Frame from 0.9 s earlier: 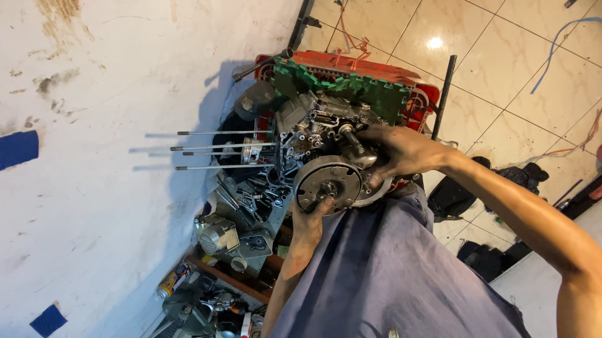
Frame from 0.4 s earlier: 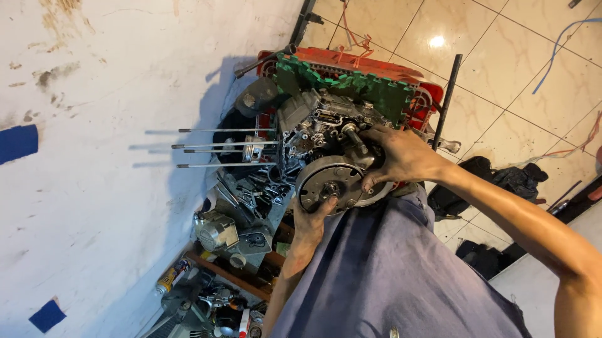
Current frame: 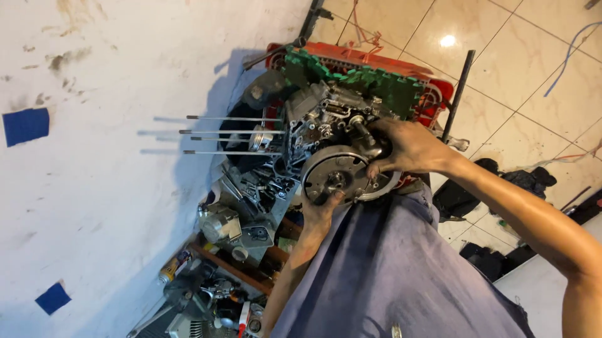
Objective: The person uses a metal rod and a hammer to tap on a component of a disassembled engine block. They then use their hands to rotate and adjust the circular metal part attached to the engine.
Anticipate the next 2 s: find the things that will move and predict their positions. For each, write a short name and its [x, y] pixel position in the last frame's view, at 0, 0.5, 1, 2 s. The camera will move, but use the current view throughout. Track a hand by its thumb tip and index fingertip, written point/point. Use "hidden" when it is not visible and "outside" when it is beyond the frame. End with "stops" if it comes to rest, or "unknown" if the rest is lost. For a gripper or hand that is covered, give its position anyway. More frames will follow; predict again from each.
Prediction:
left hand: [340, 193]/[324, 172] [336, 189]/[322, 173] [342, 196]/[327, 169] [338, 191]/[319, 157]
right hand: [372, 178]/[374, 128] [365, 183]/[369, 123] [374, 183]/[374, 124] [385, 173]/[369, 126]

